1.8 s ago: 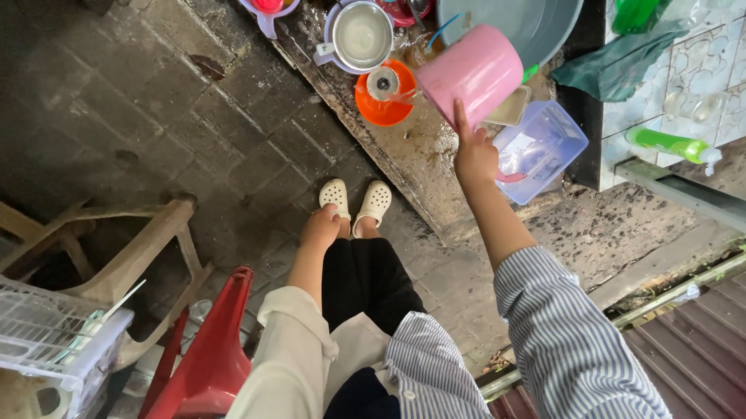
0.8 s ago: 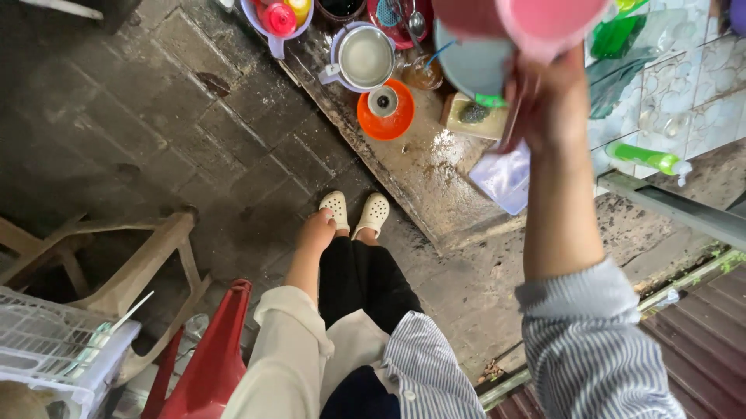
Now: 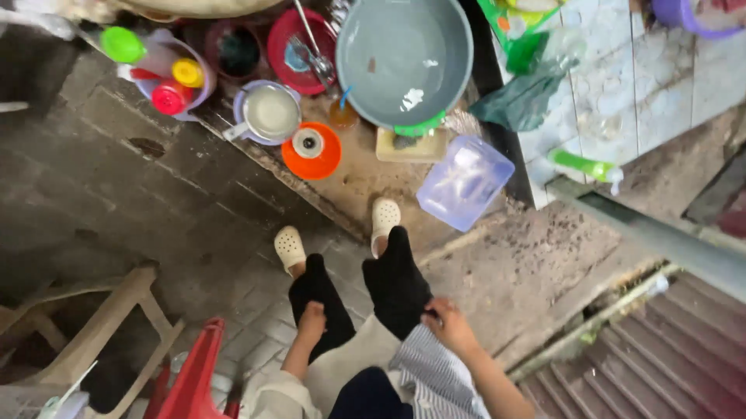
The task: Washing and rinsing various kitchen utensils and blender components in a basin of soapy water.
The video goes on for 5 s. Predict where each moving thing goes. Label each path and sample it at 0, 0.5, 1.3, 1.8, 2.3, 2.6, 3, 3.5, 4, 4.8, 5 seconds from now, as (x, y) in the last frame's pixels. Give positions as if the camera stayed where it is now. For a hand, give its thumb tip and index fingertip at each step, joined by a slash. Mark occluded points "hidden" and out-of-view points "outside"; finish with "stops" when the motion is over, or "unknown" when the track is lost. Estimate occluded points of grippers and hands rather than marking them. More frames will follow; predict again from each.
white blender blade base: (308, 143) (308, 143) (309, 148) (306, 150) (311, 141) (319, 149) (319, 151) (310, 147) (321, 161) (338, 180) (338, 180)
left hand: (316, 314)/(319, 310) (341, 253)/(337, 247) (311, 161)/(310, 156) (305, 153)/(298, 145) (320, 157)/(322, 149) (321, 154)/(316, 146) (325, 162)/(329, 158) (311, 153)/(306, 146) (303, 160)/(307, 151) (318, 174)/(306, 174) (305, 172)/(297, 168)
right hand: (420, 318)/(422, 308) (440, 254)/(440, 250) (369, 177)/(366, 169) (376, 177)/(373, 169) (376, 181)/(373, 173) (378, 180)/(375, 172) (378, 182)/(376, 174) (379, 183)/(376, 174) (379, 179)/(375, 171) (386, 176)/(384, 168) (385, 175)/(383, 166)

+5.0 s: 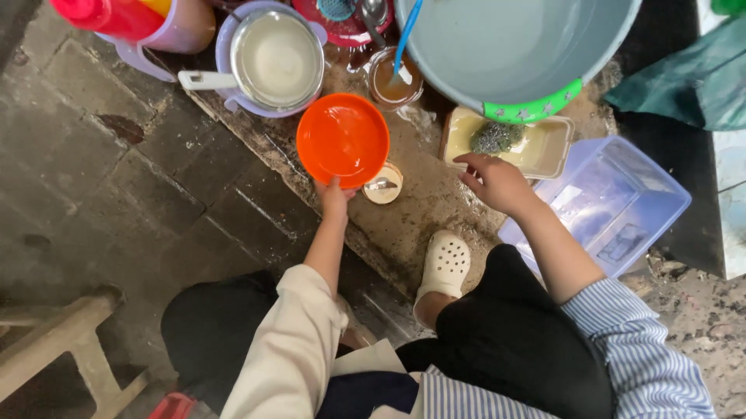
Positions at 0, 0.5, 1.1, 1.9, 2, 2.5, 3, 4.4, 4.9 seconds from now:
orange plastic bowl: (343, 142) (350, 136) (332, 119) (333, 102) (331, 101) (332, 98) (331, 101) stops
blue plastic ladle: (406, 37) (406, 37) (417, 89) (411, 104) (415, 89) (413, 90) (413, 97) (397, 68) (397, 79)
left hand: (333, 170)/(323, 166) (332, 145)/(314, 144) (337, 141)/(325, 103) (345, 125)/(334, 89) stops
right hand: (462, 175)/(458, 162) (437, 101)/(444, 76) (422, 84)/(419, 80) (405, 110)/(402, 101) (418, 93)/(411, 85) (438, 96)/(429, 88) (406, 101)/(399, 96) (401, 76)/(399, 68) (406, 88)/(402, 79)

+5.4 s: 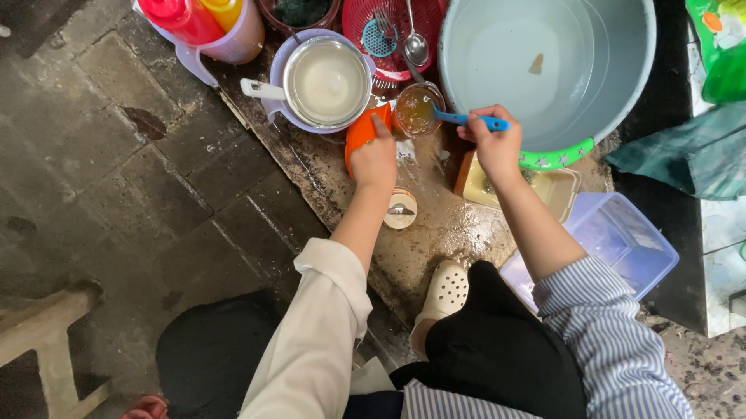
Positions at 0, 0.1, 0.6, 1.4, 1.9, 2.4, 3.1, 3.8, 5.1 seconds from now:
blue plastic ladle: (452, 118) (449, 121) (436, 125) (436, 125) (422, 127) (450, 115) (448, 113) (447, 120) (442, 122)
right hand: (472, 117)/(471, 114) (479, 123)/(478, 118) (440, 146)/(439, 138) (444, 142)/(444, 136) (428, 143)/(420, 137) (462, 125)/(455, 120) (460, 117)/(457, 110) (459, 123)/(456, 119) (450, 141)/(454, 131)

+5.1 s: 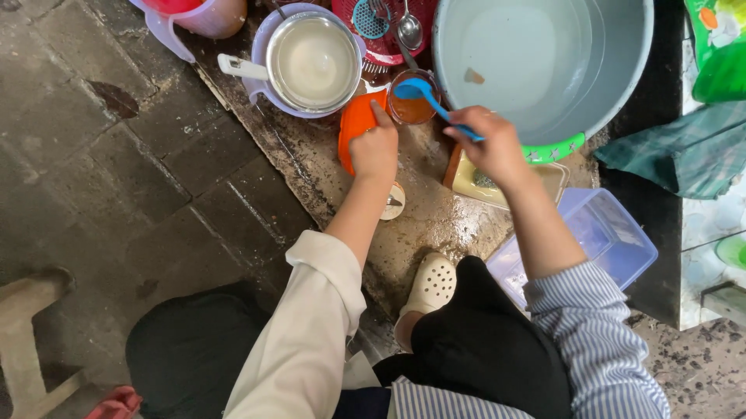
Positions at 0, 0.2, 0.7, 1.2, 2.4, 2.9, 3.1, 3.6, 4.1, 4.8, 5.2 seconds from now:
orange plastic bowl: (361, 123) (360, 123) (351, 139) (342, 162) (309, 214) (316, 199) (325, 198) (350, 201) (360, 202) (342, 195) (339, 200)
blue plastic ladle: (438, 108) (432, 120) (459, 165) (425, 177) stops
clear blender jar: (413, 98) (413, 98) (413, 98) (413, 98) (377, 116) (388, 121) (390, 125) (399, 127) stops
steel wool scouring pad: (484, 178) (484, 178) (484, 178) (484, 178) (484, 178) (484, 178) (484, 178) (484, 178) (468, 176) (485, 177) (485, 180)
left hand: (376, 133)/(369, 105) (374, 135)/(367, 105) (346, 158)/(352, 120) (324, 189)/(356, 164) (298, 226)/(304, 189) (301, 220)/(295, 179) (303, 218)/(297, 178) (311, 203)/(313, 170) (327, 216)/(321, 173) (316, 211)/(306, 169) (309, 214)/(299, 172)
right hand: (446, 129)/(452, 119) (423, 126)/(425, 116) (455, 221)/(444, 205) (415, 212)/(406, 190) (410, 93)/(406, 106) (426, 109)/(420, 122) (431, 113)/(423, 124) (432, 176)/(435, 161) (453, 176)/(468, 168) (467, 186)/(489, 161) (474, 173)/(482, 176)

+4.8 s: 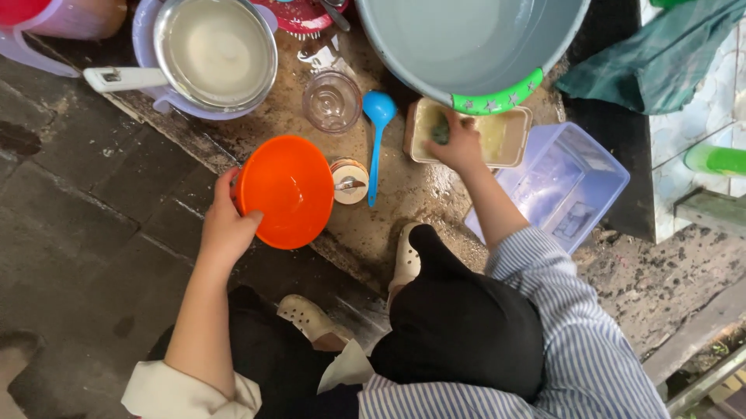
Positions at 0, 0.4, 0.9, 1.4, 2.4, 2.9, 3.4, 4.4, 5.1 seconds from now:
orange plastic bowl: (286, 192) (283, 199) (279, 202) (256, 195) (197, 177) (235, 158) (185, 164) (185, 119) (354, 63)
steel wool scouring pad: (441, 133) (442, 135) (435, 119) (368, 156) (224, 138) (164, 199) (190, 211) (213, 174) outside
left hand: (259, 218)/(237, 173) (252, 222)/(231, 177) (248, 230)/(232, 185) (225, 212)/(207, 166) (123, 210)/(125, 154) (148, 188)/(153, 142) (127, 213)/(111, 155) (101, 183)/(75, 125) (322, 65)/(355, 48)
right hand: (426, 144)/(444, 112) (431, 128)/(440, 129) (422, 137)/(431, 111) (367, 175)/(364, 142) (251, 129)/(228, 118) (156, 166)/(160, 152) (189, 205)/(178, 184) (204, 167)/(209, 166) outside

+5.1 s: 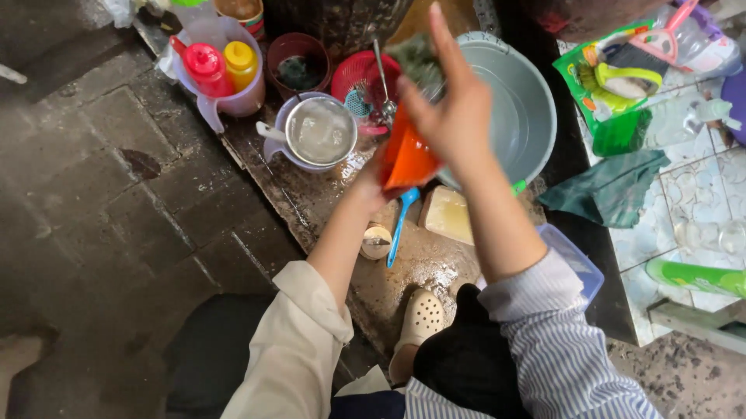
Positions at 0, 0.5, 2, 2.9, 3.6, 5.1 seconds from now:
orange plastic bowl: (410, 145) (387, 117) (323, 206) stops
white blender blade base: (375, 241) (375, 241) (375, 240) (386, 241) (386, 236) (403, 222)
steel wool scouring pad: (417, 64) (457, 139) (451, 209) (451, 209) (463, 222) (413, 201)
left hand: (396, 139)/(413, 138) (440, 127)/(442, 111) (348, 242)/(349, 248) (363, 243)/(358, 241) (379, 242)/(374, 243) (408, 228)/(405, 220)
right hand: (403, 88)/(423, 32) (442, 110)/(447, 130) (398, 261)/(385, 230) (412, 250)/(396, 229) (451, 229)/(467, 217) (404, 203)/(411, 195)

